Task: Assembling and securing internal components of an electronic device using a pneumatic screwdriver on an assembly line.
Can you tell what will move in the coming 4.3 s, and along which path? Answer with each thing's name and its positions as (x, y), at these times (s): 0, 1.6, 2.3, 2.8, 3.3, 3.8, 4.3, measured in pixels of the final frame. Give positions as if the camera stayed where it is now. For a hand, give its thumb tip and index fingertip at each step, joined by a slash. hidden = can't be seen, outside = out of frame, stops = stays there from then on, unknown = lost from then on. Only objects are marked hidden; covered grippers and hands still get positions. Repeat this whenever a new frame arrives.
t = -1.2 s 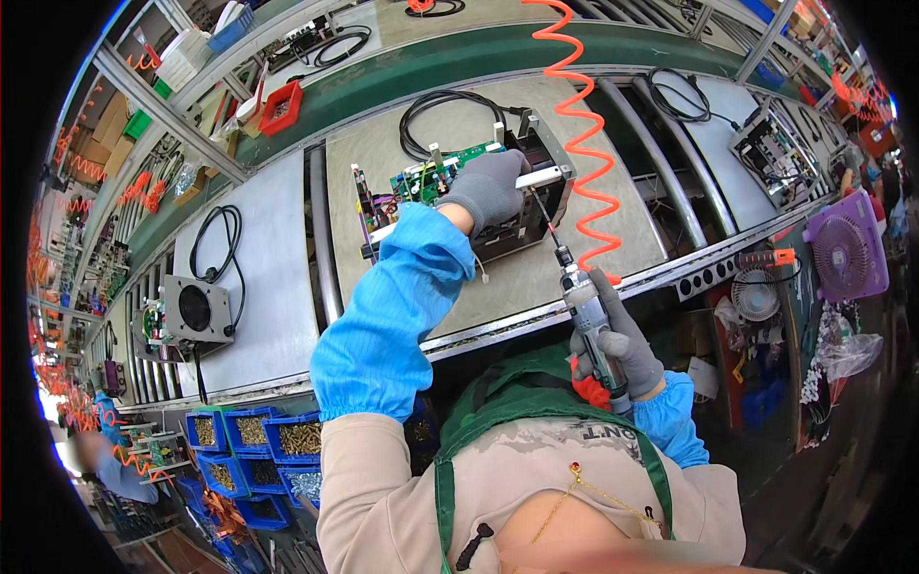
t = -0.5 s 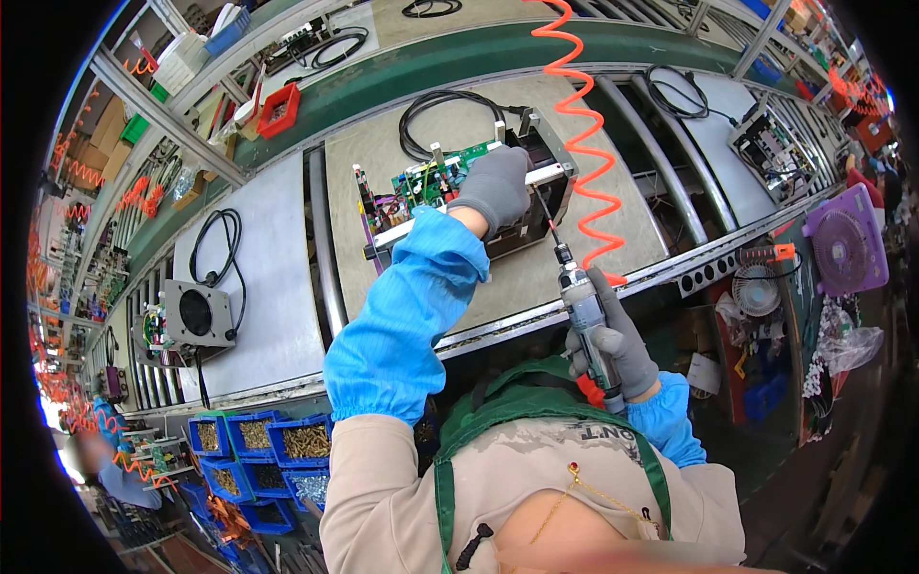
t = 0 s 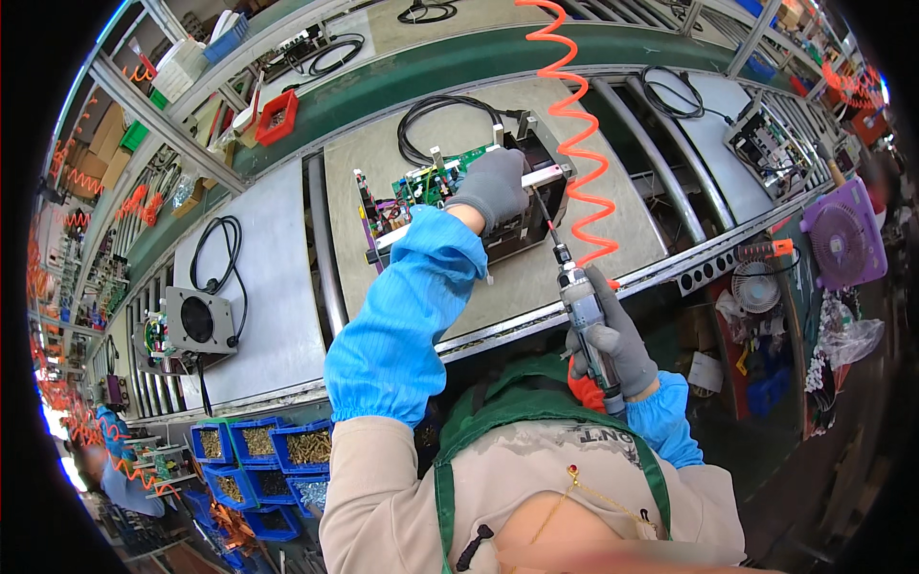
pneumatic screwdriver: (586, 313) (593, 302) (553, 339) (513, 359) (505, 373) (518, 371) (510, 353)
brass screw: hidden hidden hidden hidden (385, 332) (400, 333) (382, 298)
left hand: (519, 188)/(519, 174) (413, 237)/(399, 212) (332, 368)/(312, 358) (311, 432)/(307, 432) (371, 346)/(377, 333) (394, 327)/(403, 327) (324, 479)/(324, 481)
right hand: (587, 332)/(587, 270) (604, 320)/(598, 261) (587, 351)/(548, 302) (550, 381)/(508, 322) (536, 408)/(489, 342) (550, 404)/(502, 340) (537, 382)/(497, 313)

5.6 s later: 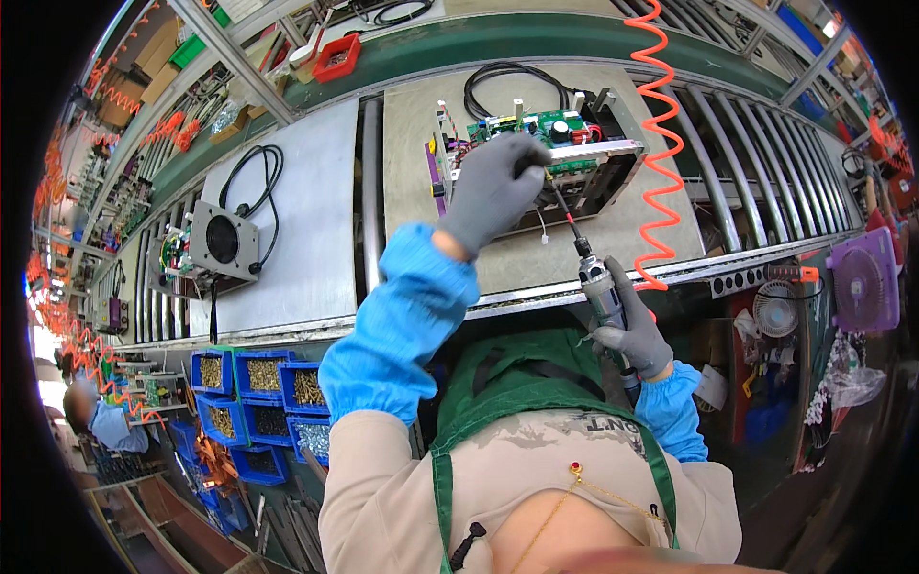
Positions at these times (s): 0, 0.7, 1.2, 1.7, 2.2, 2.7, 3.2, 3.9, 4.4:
pneumatic screwdriver: (603, 298) (604, 308) (594, 300) (592, 295) (593, 297) (589, 300) (582, 300) stops
left hand: (533, 168)/(539, 158) (536, 146)/(544, 140) (537, 145)/(543, 137) (536, 147)/(544, 138) (528, 149)/(538, 140) (528, 154)/(543, 142) (531, 168)/(547, 145) stops
right hand: (603, 339)/(609, 262) (630, 311)/(603, 266) (604, 313)/(599, 256) (599, 317)/(596, 254) (602, 314)/(597, 251) (597, 320)/(592, 254) (579, 320)/(589, 253) (581, 319)/(592, 253) (572, 325)/(584, 257)

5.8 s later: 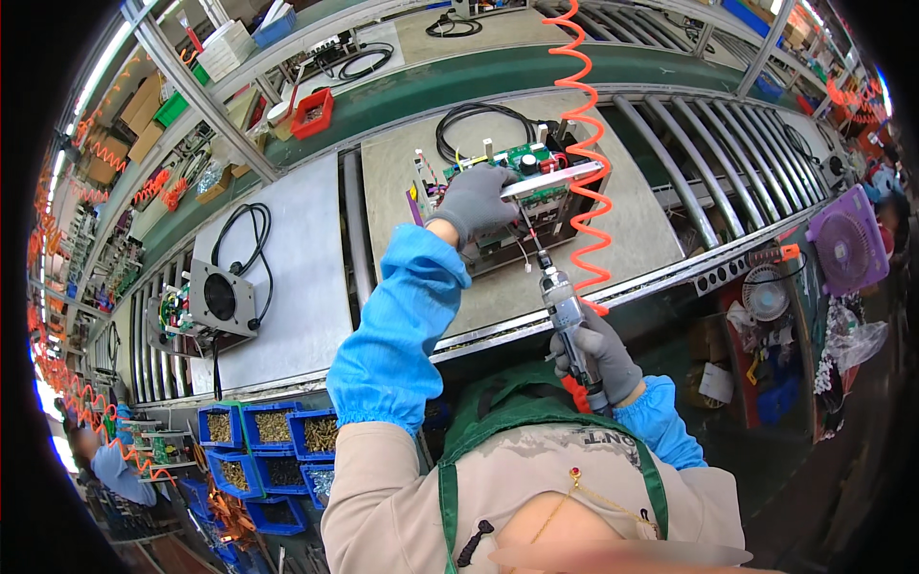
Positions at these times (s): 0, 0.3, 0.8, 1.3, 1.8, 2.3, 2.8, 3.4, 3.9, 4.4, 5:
pneumatic screwdriver: (566, 311) (566, 312) (566, 318) (559, 324) (572, 319) (571, 317) (571, 313) (569, 312) (680, 357) (701, 293) (687, 283)
left hand: (515, 203)/(513, 183) (510, 203)/(506, 191) (509, 203)/(506, 191) (508, 204)/(508, 190) (512, 204)/(510, 191) (510, 202)/(508, 192) (510, 206)/(508, 189) (511, 203)/(514, 177) (506, 212)/(511, 184) (497, 215)/(502, 187) (583, 193)/(578, 170)
right hand: (578, 337)/(559, 303) (574, 333)/(561, 289) (573, 332)/(556, 301) (577, 322)/(554, 334) (550, 345)/(557, 369) (560, 357)/(577, 280) (569, 347)/(572, 274) (564, 347)/(571, 276) (690, 374)/(683, 347) (693, 317)/(696, 312) (678, 283)/(678, 272)

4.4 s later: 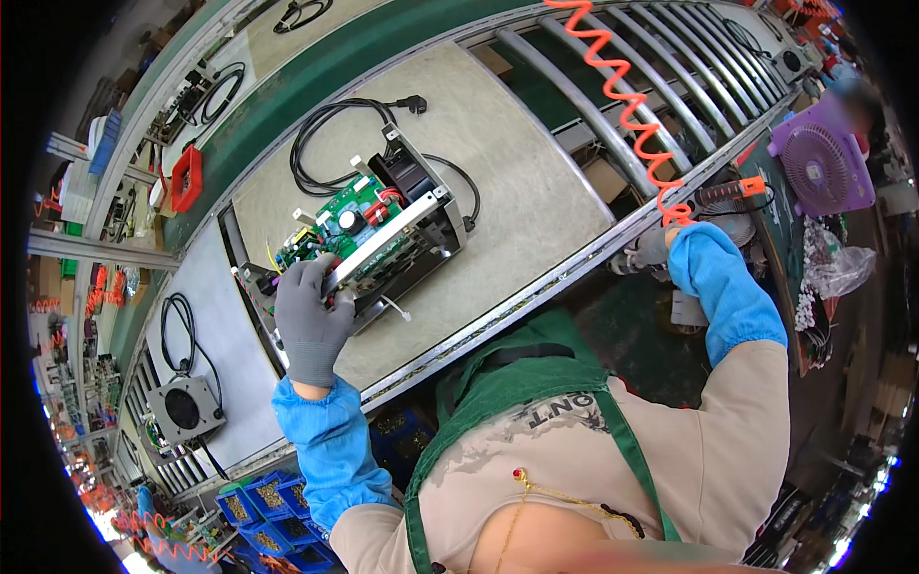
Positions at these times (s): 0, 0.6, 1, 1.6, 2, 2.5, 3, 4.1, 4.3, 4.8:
pneumatic screwdriver: (643, 251) (622, 248) hidden hidden hidden hidden (625, 259) (570, 320) (504, 384) (442, 451)
open device chassis with green circuit board: (359, 238) (344, 250) (338, 251) (336, 268) (383, 224) (433, 207) (420, 230) (415, 205) stops
left hand: (340, 293)/(332, 261) (429, 231)/(414, 201) (425, 222)/(412, 213) (223, 311)/(241, 300) (330, 324)/(328, 315) (338, 188)/(334, 166) (332, 223)/(325, 215) (478, 381)/(461, 356) (506, 393)/(480, 363) (329, 464)/(326, 462)
right hand: (635, 287)/(639, 278) (610, 253)/(609, 237) (452, 235)/(433, 172) (432, 244)/(428, 196) (421, 122)/(417, 99) (538, 315)/(553, 281) (466, 337)/(501, 287) (597, 310)/(586, 277) (547, 365)/(524, 330) (467, 420)/(462, 411)

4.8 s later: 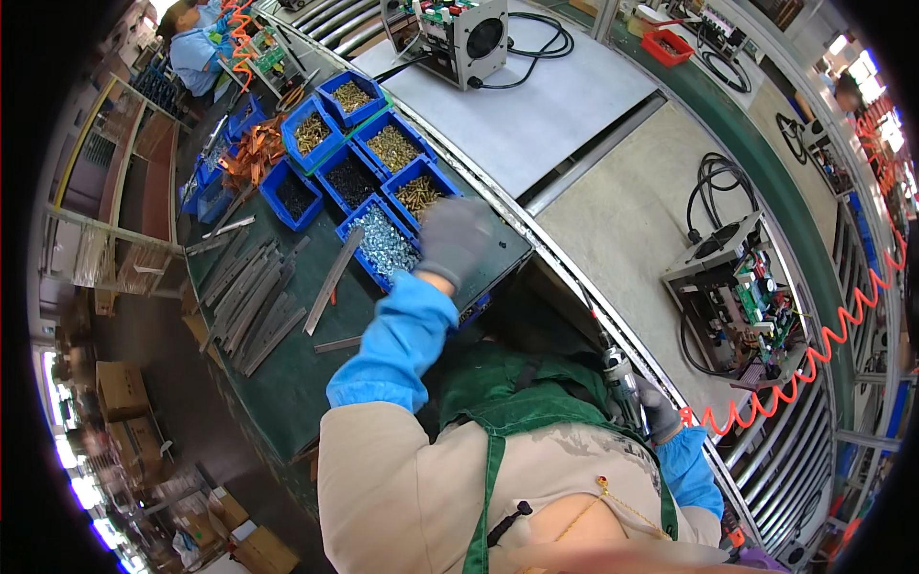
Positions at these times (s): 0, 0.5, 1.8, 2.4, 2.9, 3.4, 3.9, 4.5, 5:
pneumatic screwdriver: (623, 385) (613, 360) (612, 362) (564, 353) (613, 361) (673, 401) (720, 510) (713, 490) (712, 478)
flat metal strip: (342, 344) (342, 344) (342, 344) (342, 344) (375, 343) (492, 257) (751, 311) (759, 311) (760, 310)
brass screw: hidden hidden (573, 244) (495, 252) (569, 245) (663, 277) hidden hidden hidden
left hand: (490, 234)/(485, 227) (436, 202)/(436, 197) (571, 234)/(580, 239) (480, 247)/(491, 246) (362, 345)/(360, 336) (471, 293)/(472, 276) (747, 315)/(765, 317) (752, 323)/(771, 323) (756, 323)/(771, 323)
right hand: (648, 397)/(609, 380) (635, 394)/(609, 349) (616, 406)/(618, 333) (572, 392)/(569, 320) (621, 390)/(623, 326) (666, 433)/(680, 369) (701, 533)/(727, 493) (692, 516)/(710, 483) (688, 504)/(707, 473)

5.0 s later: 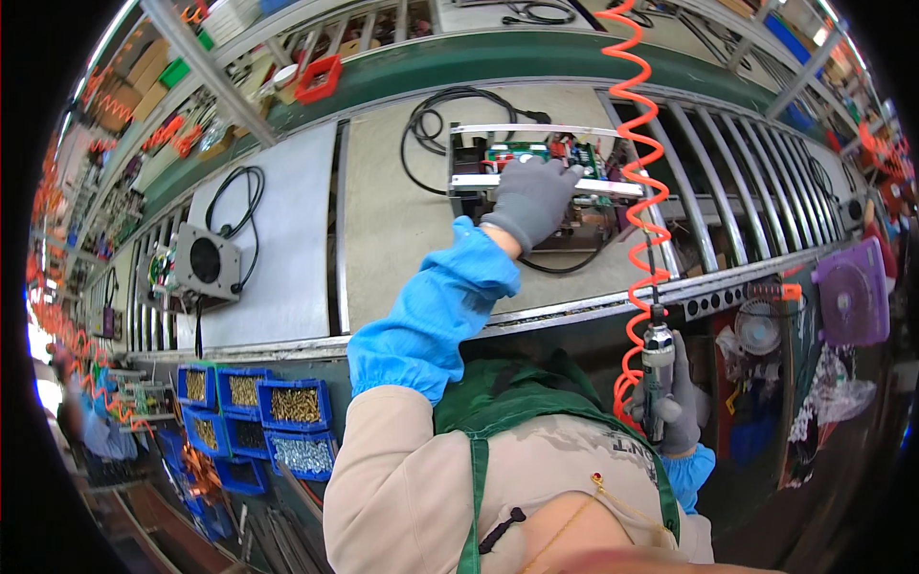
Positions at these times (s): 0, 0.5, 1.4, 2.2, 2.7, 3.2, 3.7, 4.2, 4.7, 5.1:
pneumatic screwdriver: (656, 367) (628, 353) (582, 328) (608, 312) (612, 310) (612, 310) (602, 319) (599, 323) (594, 326) (593, 328)
left hand: (561, 193)/(576, 172) (558, 194)/(577, 174) (554, 199)/(575, 175) (301, 407)/(295, 403) (299, 447)/(295, 448) (302, 441)/(295, 443) (259, 433)/(258, 432) (436, 188)/(448, 181) (562, 183)/(577, 178) (556, 185)/(573, 177)
right hand: (665, 402)/(674, 335) (631, 391)/(640, 322) (597, 343)/(599, 290) (623, 335)/(613, 286) (627, 333)/(609, 292) (623, 335)/(612, 289) (618, 340)/(613, 285) (606, 349)/(610, 290) (594, 356)/(604, 293) (590, 357)/(603, 294)

